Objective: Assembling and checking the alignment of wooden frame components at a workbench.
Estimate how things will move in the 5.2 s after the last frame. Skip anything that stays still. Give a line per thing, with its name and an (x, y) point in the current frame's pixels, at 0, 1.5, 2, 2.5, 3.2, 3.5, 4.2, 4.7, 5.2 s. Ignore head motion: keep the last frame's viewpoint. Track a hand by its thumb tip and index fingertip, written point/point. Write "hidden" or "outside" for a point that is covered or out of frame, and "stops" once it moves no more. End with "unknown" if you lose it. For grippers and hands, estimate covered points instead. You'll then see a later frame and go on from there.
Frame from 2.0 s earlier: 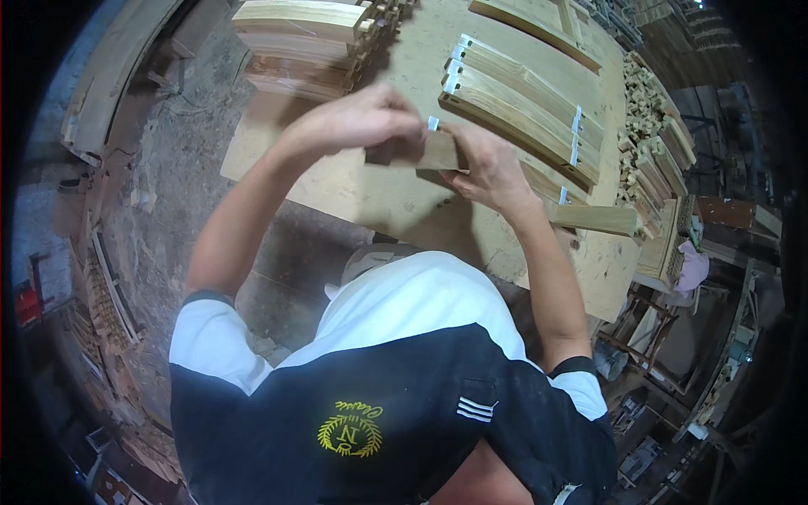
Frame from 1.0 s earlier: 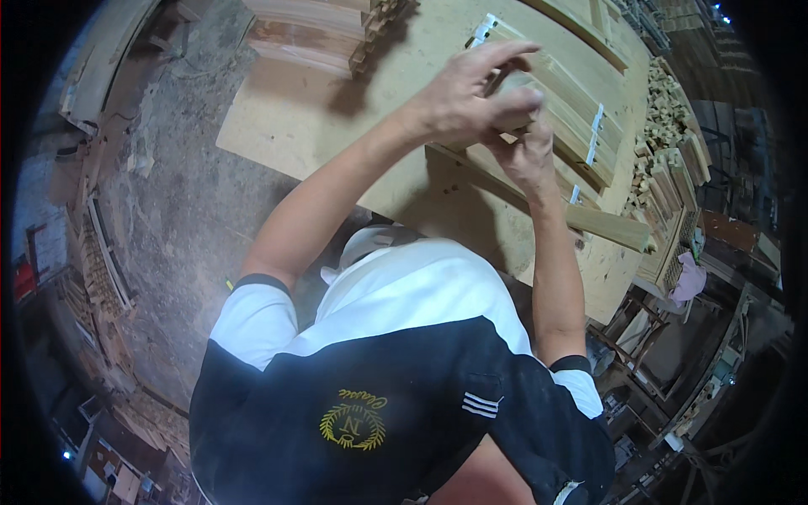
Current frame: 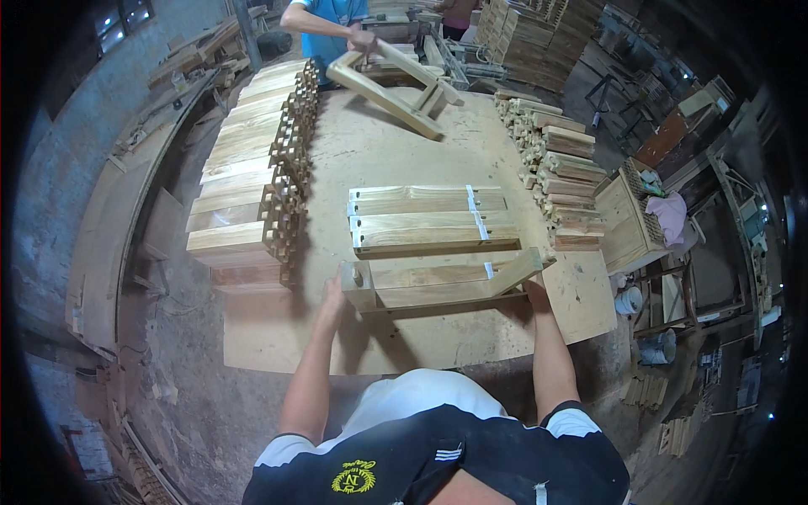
thick wooden block with tenons: (359, 285) hidden hidden (428, 294) (347, 136) (368, 120) stops
short grooved wooden crosspiece: (518, 271) (518, 271) (518, 271) (529, 281) (442, 123) hidden hidden hidden hidden
long mortised wooden rail: (436, 295) (436, 295) (436, 295) (475, 285) (400, 119) hidden hidden hidden (434, 104)
long mortised wooden rail: (436, 273) (471, 263) (480, 265) (532, 309) (422, 146) (409, 140) stops
long mortised wooden rail: (436, 239) (436, 239) (436, 239) (436, 239) (436, 239) (440, 240) (453, 313) (452, 302) (423, 302)
long mortised wooden rail: (433, 223) (433, 223) (433, 223) (433, 223) (433, 223) (437, 222) (463, 272) stops
left hand: (339, 267)/(350, 286) (343, 281)/(347, 260) (428, 225)/(400, 198) (431, 345)/(424, 313) (411, 160)/(395, 132) (369, 197)/(343, 190) (334, 305)/(334, 300) (333, 270)/(322, 269) (395, 251)/(371, 226)
right hand: (530, 261)/(529, 267) (587, 249)/(583, 242) (580, 248)/(574, 243) (591, 302)/(581, 277) (550, 246)/(550, 237) (515, 233)/(520, 231) (539, 282)/(535, 279) (520, 251)/(522, 250) (572, 219)/(571, 228)

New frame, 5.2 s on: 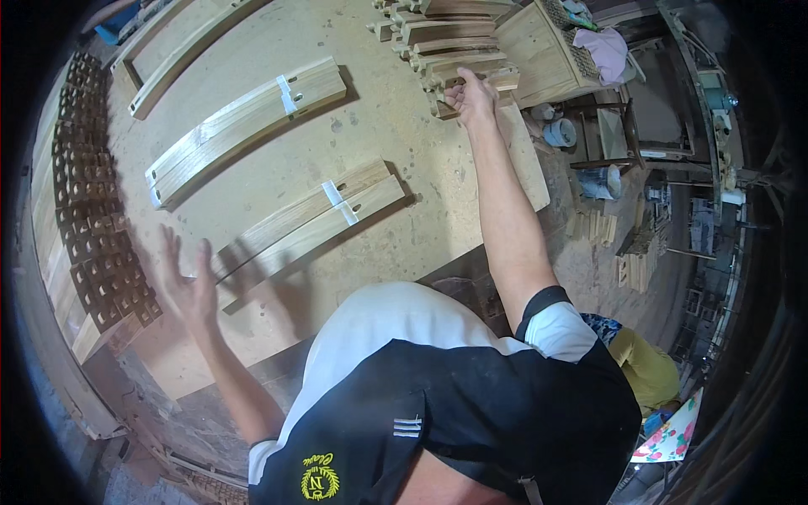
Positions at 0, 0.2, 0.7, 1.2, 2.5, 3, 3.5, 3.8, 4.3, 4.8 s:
short grooved wooden crosspiece: (486, 86) (471, 101) (432, 257) (424, 186) (364, 195) (383, 183) (341, 232) stops
thick wooden block with tenons: hidden hidden hidden hidden hidden (135, 355) (127, 347) (139, 361) (171, 402) (186, 299)
left hand: (201, 244)/(165, 228) (271, 258)/(240, 233) (400, 239)/(422, 225) (422, 225)/(368, 144) (378, 186)/(374, 175) (418, 210)/(351, 159) (138, 310)/(132, 330) (159, 342)/(157, 334) (209, 402)/(209, 365) (171, 387)/(183, 355)
right hand: (459, 69)/(461, 79) (450, 133)/(455, 137) (458, 210)/(461, 201) (399, 229)/(389, 203) (375, 208)/(363, 196) (403, 178)/(398, 153) (352, 255)/(351, 238) (284, 302)/(272, 283) (215, 353)/(177, 342) (203, 289)/(197, 262)

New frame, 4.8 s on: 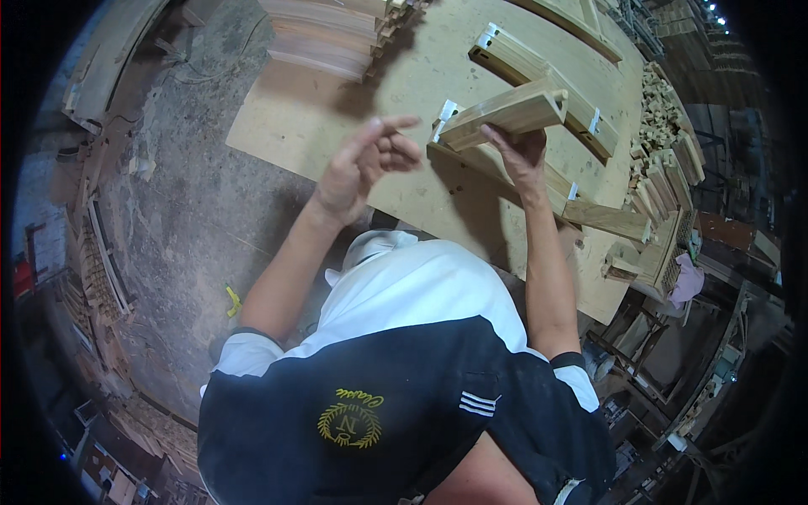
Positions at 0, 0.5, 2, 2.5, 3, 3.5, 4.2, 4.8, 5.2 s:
long mortised wooden rail: (557, 184) (557, 184) (557, 184) (557, 184) (526, 160) (612, 135) (601, 169) (619, 186) (656, 227)
thick wooden block with tenons: (502, 116) (512, 112) (501, 113) (492, 120) (460, 112) stops
left hand: (374, 120)/(421, 126) (533, 116)/(530, 96) (435, 77)/(453, 85) (468, 121)/(464, 102) (435, 80)/(431, 98) (470, 29)/(497, 45) (521, 90)/(527, 70) (490, 91)/(492, 68) (655, 215)/(667, 167)
right hand: (484, 126)/(498, 111) (479, 145)/(482, 123) (511, 119)/(532, 96) (470, 142)/(503, 109) (606, 240)/(601, 240) (687, 233)/(672, 216) (686, 269)/(686, 252) (680, 259)/(684, 246) (655, 249)/(666, 234)

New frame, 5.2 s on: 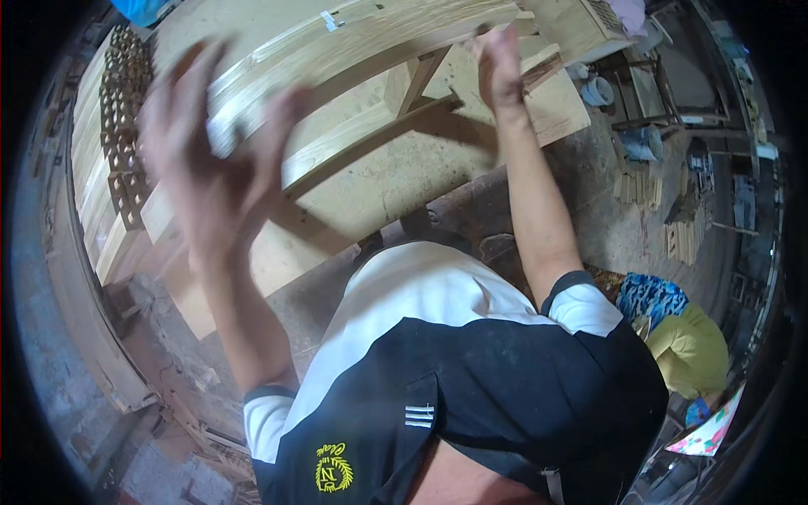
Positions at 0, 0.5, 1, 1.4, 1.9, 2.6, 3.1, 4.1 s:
long mortised wooden rail: (360, 136) (360, 136) (360, 136) (360, 136) (360, 136) (319, 90) hidden hidden
long mortised wooden rail: (335, 69) (213, 171) (212, 176) (306, 92) (345, 82) (375, 206) (268, 39) (217, 47)
short grooved wooden crosspiece: (423, 78) (401, 69) (399, 87) (399, 75) (401, 87) (407, 90) hidden hidden
long mortised wooden rail: (282, 65) (282, 65) (282, 65) (282, 65) (282, 65) (282, 65) (282, 65) (320, 132)
left hand: (287, 86)/(234, 53) (362, 60)/(318, 54) (369, 57)/(307, 59) outside (400, 48)/(342, 20) (364, 211)/(293, 189) (233, 22)/(211, 17) (205, 197)/(200, 193)
right hand: (471, 33)/(474, 2) (381, 86)/(389, 35) (380, 79)/(395, 30) (383, 85)/(399, 42) (386, 101)/(395, 63) (434, 104)/(426, 91) (399, 21)/(415, 5) (444, 46)/(449, 47)

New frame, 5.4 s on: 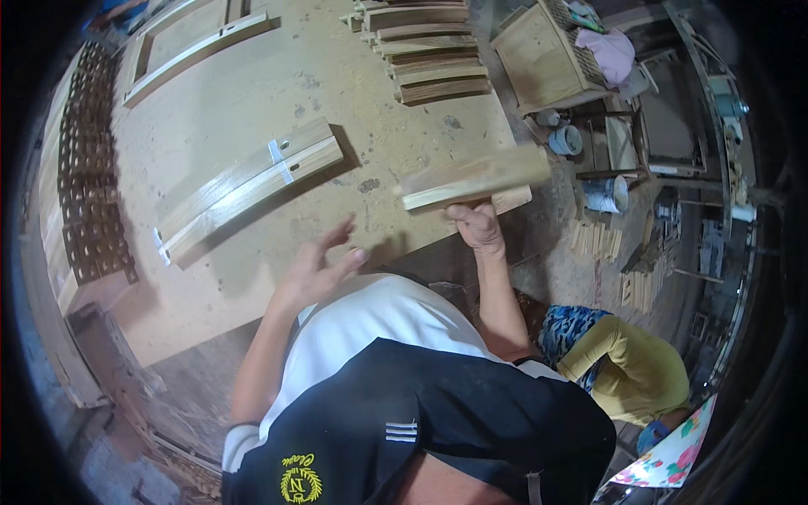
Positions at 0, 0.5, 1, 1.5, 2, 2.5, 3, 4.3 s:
short grooved wooden crosspiece: (472, 178) (331, 177) (257, 110) (280, 140) (270, 160) stops
thick wooden block with tenons: hidden hidden hidden hidden (116, 306) (113, 313) (132, 361) (105, 244)
left hand: (360, 250)/(346, 216) (310, 127)/(321, 122) (259, 82)/(260, 91) (298, 124)/(276, 126) (145, 250)/(133, 276) (137, 294)/(121, 317) (151, 386)/(141, 379) (108, 227)/(110, 211)
right hand: (458, 204)/(461, 173) (396, 174)/(389, 141) (292, 148)/(288, 136) (323, 157)/(304, 144) (390, 171)/(392, 158) (269, 234)/(267, 219) (215, 263)/(209, 252) (166, 247)/(158, 224)

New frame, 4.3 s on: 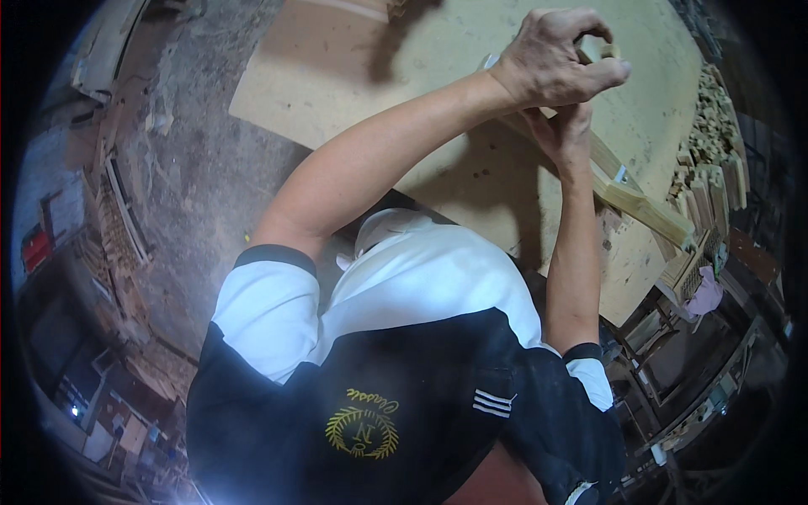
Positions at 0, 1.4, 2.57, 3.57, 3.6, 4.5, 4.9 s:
short grooved wooden crosspiece: (650, 212) (650, 212) (650, 212) (650, 212) (649, 221) (624, 187) (606, 236)
long mortised wooden rail: (609, 159) (672, 128) (663, 149) (714, 253) (715, 253) (714, 281) (603, 289)
thick wooden block with tenons: (591, 57) (546, 92) (546, 92) (546, 92) (546, 92) (546, 92) (534, 113)
left hand: (620, 73)/(601, 43) (524, 3)/(572, 4) (593, 30)/(604, 23) (681, 211)/(689, 166) (679, 213)/(686, 171) (717, 239)/(707, 158) (584, 285)/(576, 241)
right hand: (519, 100)/(536, 77) (734, 266)/(726, 234) (724, 274)/(724, 253) (677, 237)/(692, 229) (667, 229)/(684, 219) (630, 185)/(641, 172) (592, 251)/(606, 244)

